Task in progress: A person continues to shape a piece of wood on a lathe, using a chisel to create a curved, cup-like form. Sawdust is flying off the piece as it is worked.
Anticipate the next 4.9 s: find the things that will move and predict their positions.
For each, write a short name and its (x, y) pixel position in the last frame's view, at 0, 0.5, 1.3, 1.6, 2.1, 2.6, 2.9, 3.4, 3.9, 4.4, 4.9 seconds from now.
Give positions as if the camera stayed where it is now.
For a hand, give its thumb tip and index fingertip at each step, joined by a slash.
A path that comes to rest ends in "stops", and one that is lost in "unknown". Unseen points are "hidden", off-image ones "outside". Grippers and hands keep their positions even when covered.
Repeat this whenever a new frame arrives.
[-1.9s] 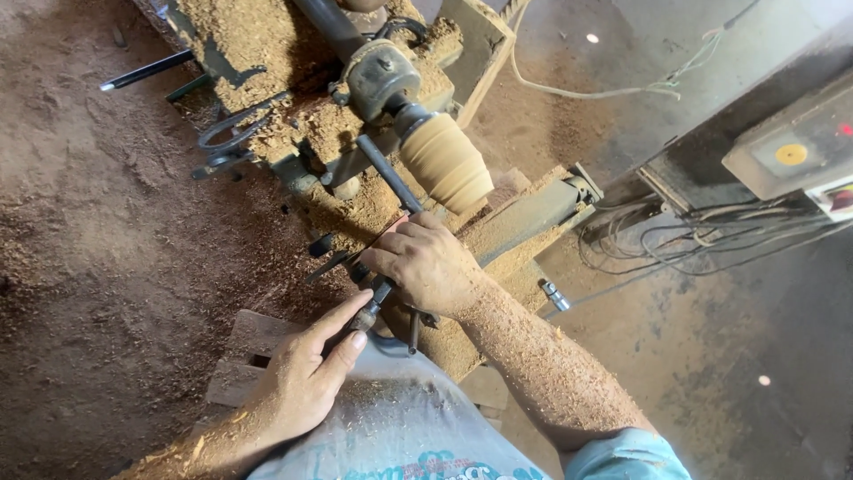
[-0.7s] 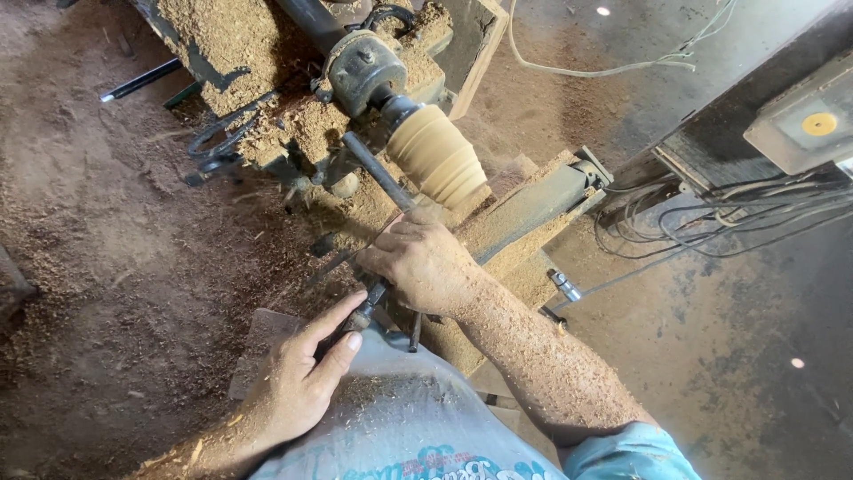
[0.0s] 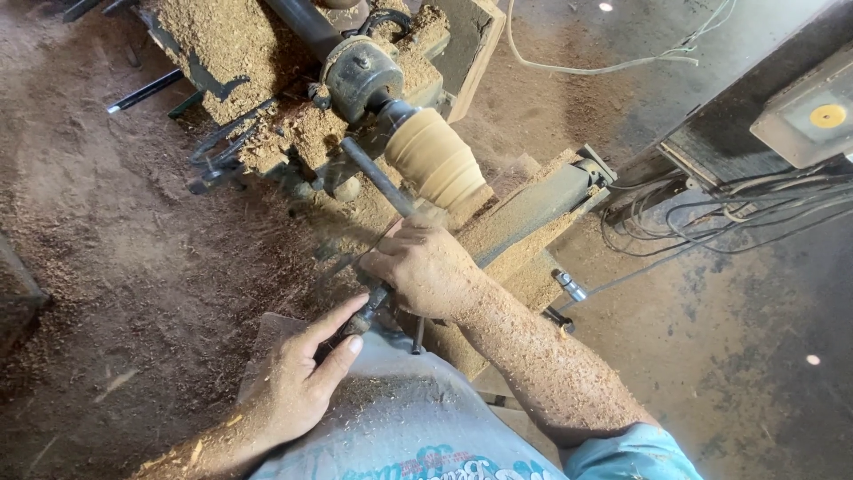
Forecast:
left hand: (354, 343)/(367, 296) (354, 343)/(364, 297) (353, 340)/(365, 295) (354, 339)/(365, 295) (358, 339)/(366, 296) (360, 337)/(366, 293) (365, 332)/(368, 288) (367, 331)/(368, 285) (366, 333)/(367, 291) (364, 336)/(367, 292) (359, 338)/(365, 292)
right hand: (386, 275)/(366, 267) (393, 277)/(378, 273) (400, 276)/(383, 269) (384, 272)/(368, 265) (384, 272)/(365, 265) (387, 269)/(358, 258) (380, 261)/(355, 255) (374, 256)/(354, 251) (373, 258)/(357, 253) (375, 264)/(370, 263) (381, 265)/(376, 267)

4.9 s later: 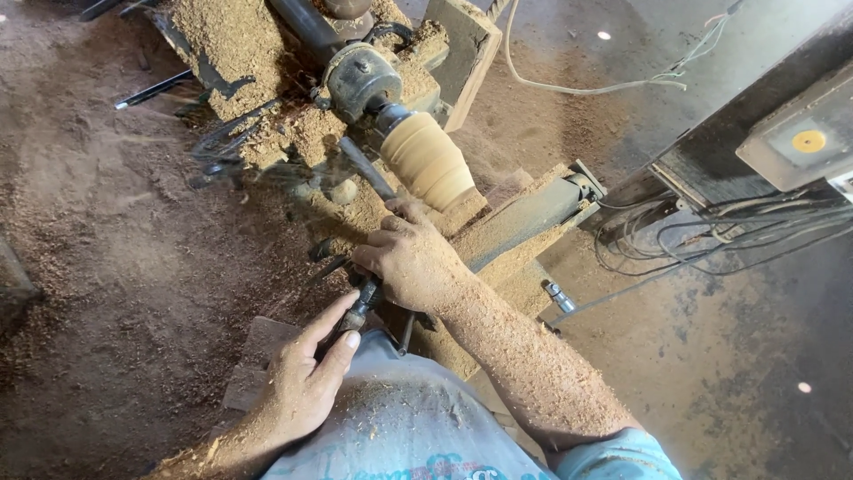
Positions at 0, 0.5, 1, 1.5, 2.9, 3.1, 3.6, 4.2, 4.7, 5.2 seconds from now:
right hand: (375, 267)/(370, 268) (372, 270)/(370, 271) (387, 278)/(378, 274) (393, 282)/(381, 275) (388, 282)/(383, 281) (395, 290)/(370, 269) (395, 291)/(385, 278) (382, 274)/(377, 276) (374, 274)/(370, 271) (385, 278)/(361, 265)

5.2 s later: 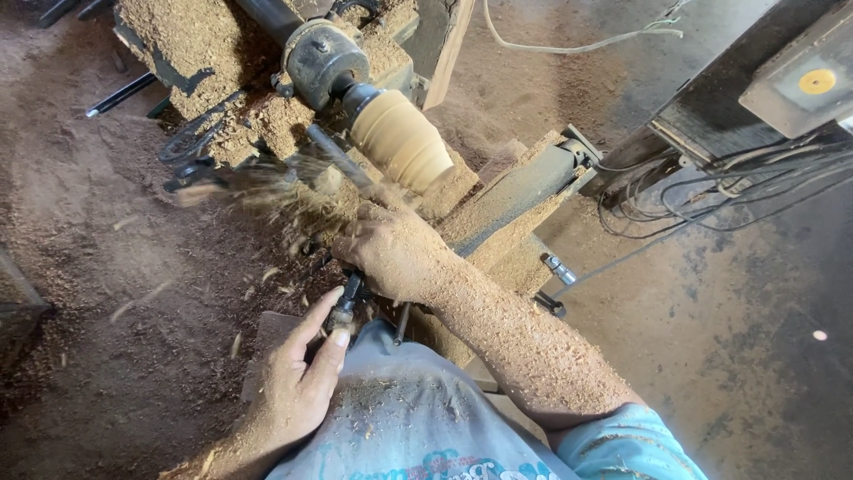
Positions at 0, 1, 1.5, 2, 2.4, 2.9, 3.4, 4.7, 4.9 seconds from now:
wood-turning chisel with dark handle: (350, 289) (333, 287) (329, 285) (343, 284) (345, 287) (348, 286) (349, 288) (365, 284) (367, 267)
left hand: (339, 336)/(340, 292) (318, 335)/(321, 289) (316, 334)/(315, 286) (334, 331)/(333, 285) (334, 331)/(336, 285) (333, 335)/(336, 285) (332, 336)/(339, 285) (356, 321)/(361, 281) (360, 302)/(364, 266)
right hand: (368, 263)/(342, 253) (353, 266)/(344, 261) (353, 261)/(347, 257) (349, 252)/(324, 242) (361, 253)/(333, 247) (370, 260)/(357, 263) (379, 266)/(371, 253) (377, 249)/(359, 255) (363, 240)/(347, 235)

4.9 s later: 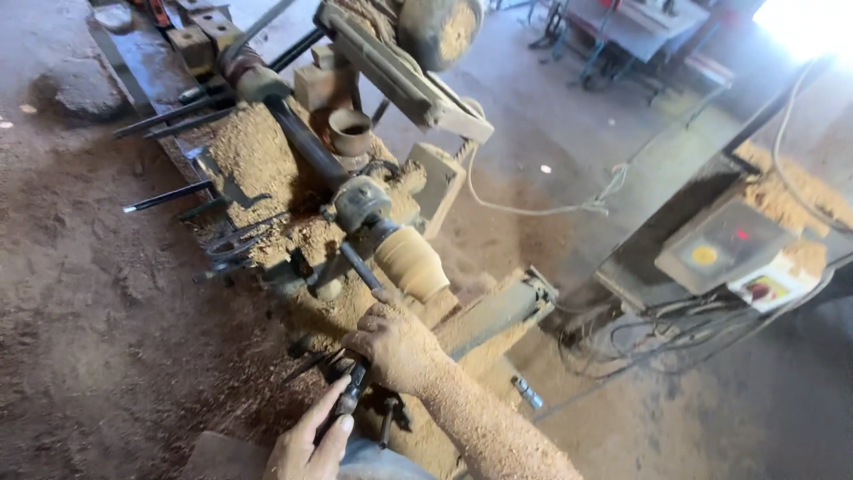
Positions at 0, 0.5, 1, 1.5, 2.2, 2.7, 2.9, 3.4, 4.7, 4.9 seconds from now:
left hand: (344, 416)/(351, 379) (344, 420)/(347, 377) (339, 419)/(343, 375) (345, 423)/(348, 379) (344, 418)/(349, 374) (343, 422)/(347, 378) (340, 425)/(344, 380) (341, 428)/(345, 382) (334, 433)/(345, 387) (332, 433)/(343, 387)
right hand: (357, 353)/(344, 347) (357, 352)/(341, 346) (360, 353)/(348, 348) (353, 350)/(358, 351) (340, 345)/(344, 342) (360, 350)/(342, 341) (377, 348)/(367, 352) (362, 360)/(351, 350) (356, 350)/(365, 360) (372, 349)/(364, 359)

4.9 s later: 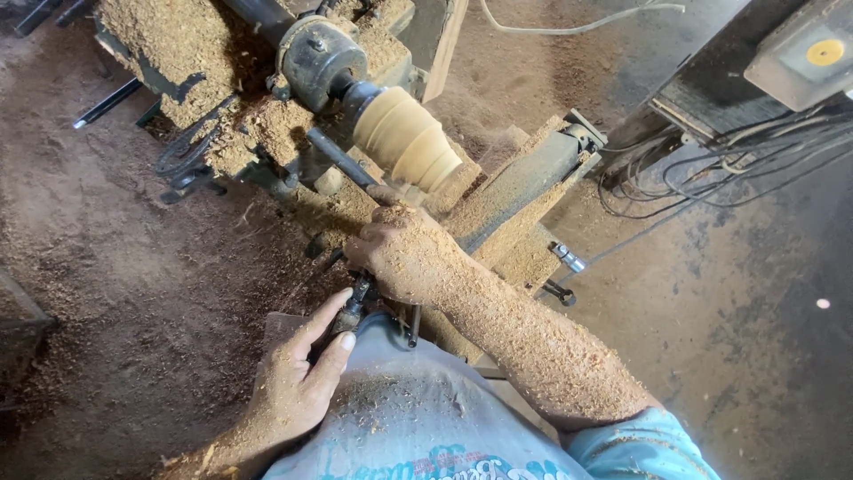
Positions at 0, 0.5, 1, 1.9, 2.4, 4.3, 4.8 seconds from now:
wood-turning chisel with dark handle: (359, 293) (354, 294) (347, 295) (344, 291) (346, 291) (377, 275) (373, 280)
left hand: (344, 342)/(349, 293) (340, 342)/(345, 291) (334, 339)/(339, 290) (330, 337)/(337, 287) (328, 336)/(337, 286) (369, 322)/(370, 273) (365, 326)/(369, 275)
right hand: (371, 249)/(364, 261) (373, 255)/(362, 263) (369, 249)/(360, 257) (366, 247)/(368, 262) (371, 258)/(347, 250) (366, 232)/(380, 227) (354, 251)/(381, 251)

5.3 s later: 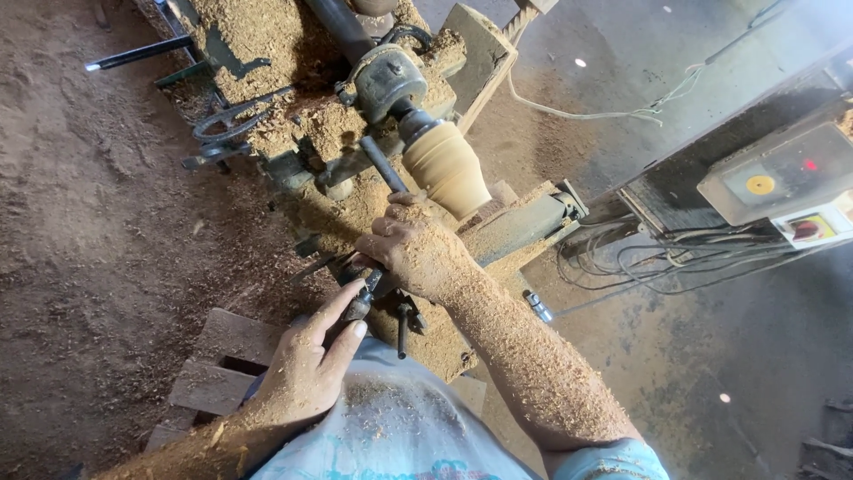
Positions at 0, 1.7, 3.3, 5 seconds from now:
left hand: (356, 327)/(364, 282) (354, 310)/(362, 263) (371, 316)/(379, 270) (369, 320)/(375, 270)
right hand: (365, 253)/(368, 250) (407, 188)/(409, 190) (397, 255)/(404, 252) (464, 214)/(434, 201)

